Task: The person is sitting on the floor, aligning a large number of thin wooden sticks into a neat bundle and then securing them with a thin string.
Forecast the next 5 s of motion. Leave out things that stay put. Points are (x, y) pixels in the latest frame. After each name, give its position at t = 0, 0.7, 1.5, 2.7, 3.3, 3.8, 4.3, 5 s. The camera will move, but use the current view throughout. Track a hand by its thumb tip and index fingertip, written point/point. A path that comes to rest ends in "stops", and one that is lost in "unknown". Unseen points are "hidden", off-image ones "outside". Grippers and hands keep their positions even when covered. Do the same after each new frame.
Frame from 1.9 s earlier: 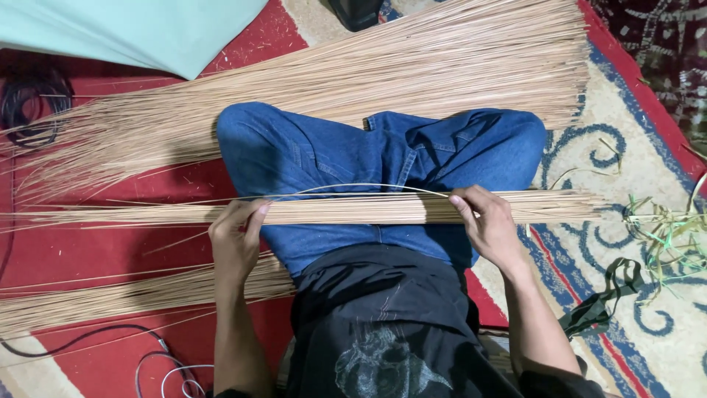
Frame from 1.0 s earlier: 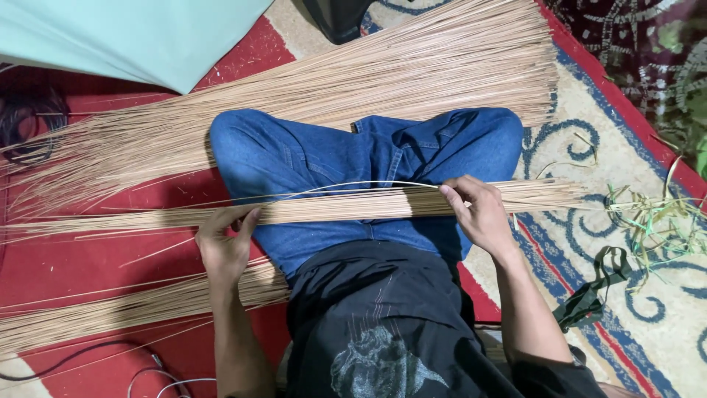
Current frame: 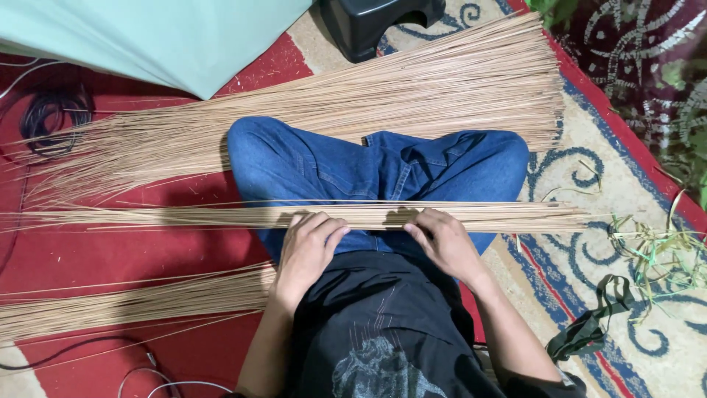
single thin wooden stick: hidden hidden hidden hidden hidden hidden (376, 94) (372, 140)
left hand: (349, 228)/(348, 226) (309, 218)/(306, 219) (347, 227)/(339, 199) (345, 123)/(341, 110) (339, 119)/(337, 114) (343, 124)/(341, 114) (346, 95)/(343, 94) (325, 139)/(326, 134)
right hand: (406, 226)/(411, 233) (418, 220)/(421, 217) (408, 218)/(415, 208) (429, 126)/(429, 116) (421, 108)/(417, 102) (420, 113)/(423, 110) (429, 100)/(430, 98) (433, 146)/(434, 146)

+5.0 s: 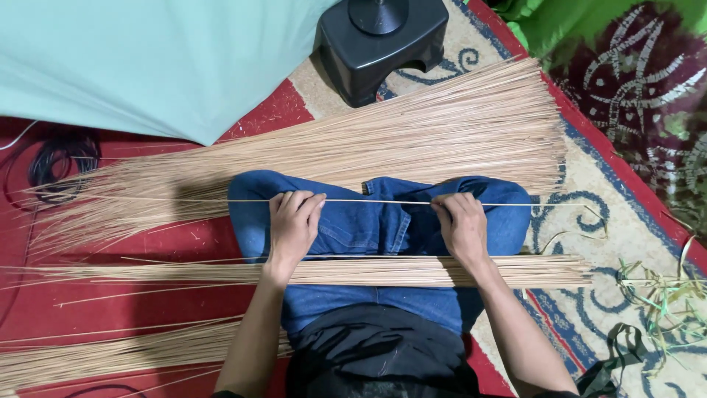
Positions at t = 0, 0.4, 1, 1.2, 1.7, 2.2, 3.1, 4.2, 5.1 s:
single thin wooden stick: (370, 201) (370, 238) (370, 254) (370, 255) hidden hidden hidden hidden hidden
left hand: (322, 202)/(324, 197) (331, 243)/(336, 237) (333, 264)/(334, 264) (335, 265)/(335, 263) (343, 270)/(337, 259) (349, 238)/(344, 229) (346, 161)/(344, 152) (346, 157)/(342, 156) (341, 162)/(333, 159)
right hand: (432, 205)/(432, 205) (429, 239)/(425, 239) (415, 261)/(416, 261) (413, 262)/(414, 263) (416, 264)/(415, 261) (424, 227)/(425, 226) (418, 157)/(417, 146) (423, 150)/(423, 150) (435, 160)/(429, 156)

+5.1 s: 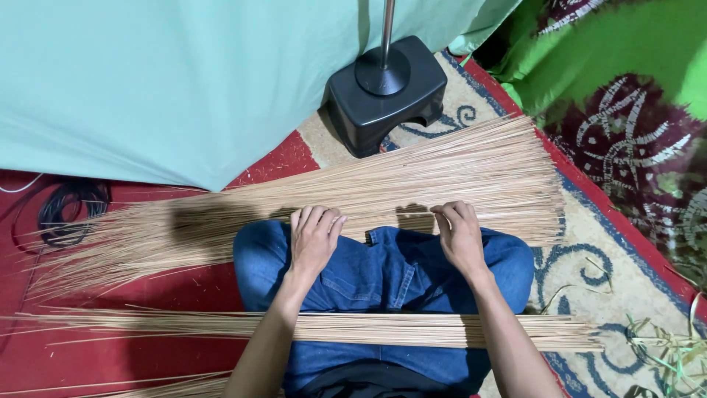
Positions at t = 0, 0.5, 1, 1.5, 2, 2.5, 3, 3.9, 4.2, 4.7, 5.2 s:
single thin wooden stick: (384, 213) (379, 273) (380, 312) (380, 318) (384, 317) (375, 317) (362, 312) (356, 305) (353, 301) (354, 304) hidden
left hand: (346, 218)/(339, 215) (341, 275)/(332, 272) (352, 314)/(347, 311) (367, 330)/(374, 326) (363, 331)/(376, 323) (337, 326)/(354, 313) (300, 323)/(316, 307) (269, 325)/(281, 307) (267, 324)/(280, 306) (277, 323)/(284, 308) (306, 327)/(318, 313)
right hand: (438, 215)/(431, 212) (423, 280)/(424, 275) (409, 315)/(411, 312) (391, 329)/(395, 334) (392, 327)/(395, 331) (407, 324)/(405, 330) (414, 324)/(407, 326) (423, 323)/(412, 322) (422, 322)/(411, 322) (420, 319)/(411, 319) (414, 328)/(402, 325)

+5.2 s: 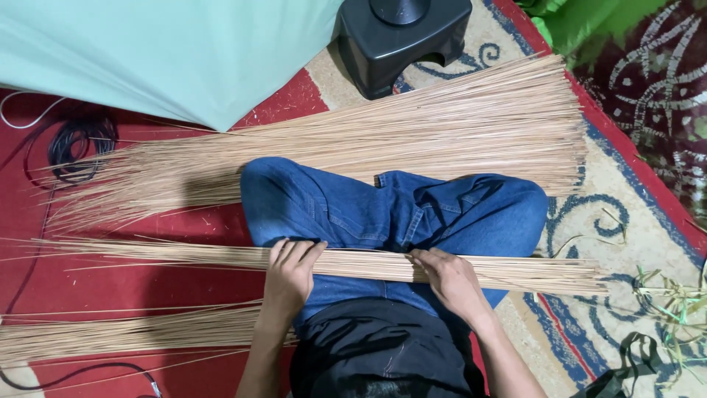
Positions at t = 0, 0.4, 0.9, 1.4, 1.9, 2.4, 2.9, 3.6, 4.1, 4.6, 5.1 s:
single thin wooden stick: hidden hidden hidden hidden hidden hidden (370, 248) (366, 238) (365, 233) hidden hidden
left hand: (313, 257)/(325, 245) (321, 260)/(334, 251) (350, 264)/(355, 254) (358, 266)/(362, 260) (346, 256)/(353, 255) (356, 261)/(363, 260) (306, 254)/(311, 246) (274, 252)/(274, 248) (271, 247)/(270, 244) (311, 257)/(303, 250) (341, 264)/(343, 263)
right hand: (420, 262)/(408, 259) (407, 264)/(403, 269) (407, 266)/(403, 270) (403, 268)/(393, 270) (408, 263)/(399, 265) (404, 266)/(398, 270) (438, 259)/(429, 259) (473, 254)/(462, 262) (471, 252)/(459, 256) (450, 262)/(441, 266) (418, 269)/(410, 270)

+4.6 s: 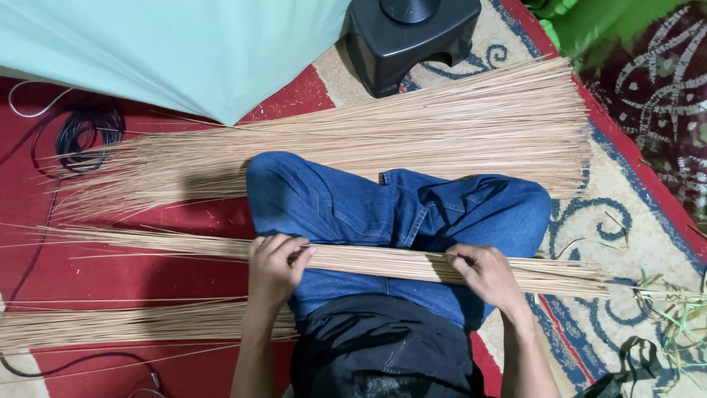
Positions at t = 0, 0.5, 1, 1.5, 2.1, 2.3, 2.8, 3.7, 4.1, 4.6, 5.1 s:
slim bundle of thin wooden sticks: (348, 259) (348, 259) (347, 258) (348, 259) (347, 259) (347, 260) (348, 258) (347, 258) (348, 257) (354, 247) (351, 231)
left hand: (316, 250)/(308, 243) (345, 259)/(347, 258) (371, 265)/(370, 259) (322, 251)/(323, 253) (356, 256)/(359, 257) (359, 256)/(363, 257) (369, 260)/(369, 258) (368, 272)/(371, 247) (379, 272)/(373, 245) (390, 259)/(394, 247) (317, 241)/(292, 215)
right hand: (454, 260)/(444, 264) (422, 266)/(414, 266) (401, 263)/(395, 265) (423, 257)/(417, 259) (420, 259)/(415, 262) (424, 261)/(418, 264) (432, 263)/(433, 267) (410, 279)/(415, 250) (402, 260)/(404, 250) (422, 263)/(420, 254) (426, 250)/(419, 231)

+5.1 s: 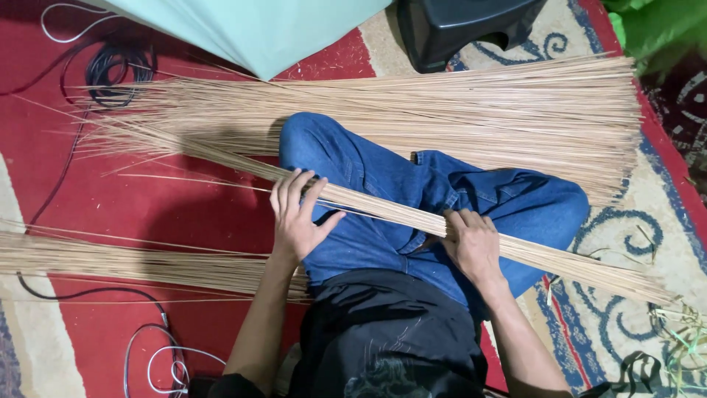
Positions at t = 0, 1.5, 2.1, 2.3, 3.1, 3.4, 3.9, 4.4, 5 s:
slim bundle of thin wooden sticks: (376, 207) (340, 196) stops
left hand: (345, 211)/(325, 181) (267, 217)/(251, 213) (270, 209)/(255, 203) (279, 199)/(264, 186) (277, 176)/(275, 163) (276, 176)/(271, 165) (265, 170)/(260, 160) (199, 191)/(203, 183) (221, 213)/(225, 205)
right hand: (449, 237)/(446, 216) (364, 225)/(363, 226) (364, 224)/(365, 226) (366, 217)/(368, 217) (347, 196)/(351, 192) (346, 194)/(350, 193) (352, 191)/(351, 191) (362, 188)/(360, 188) (367, 184)/(366, 183)

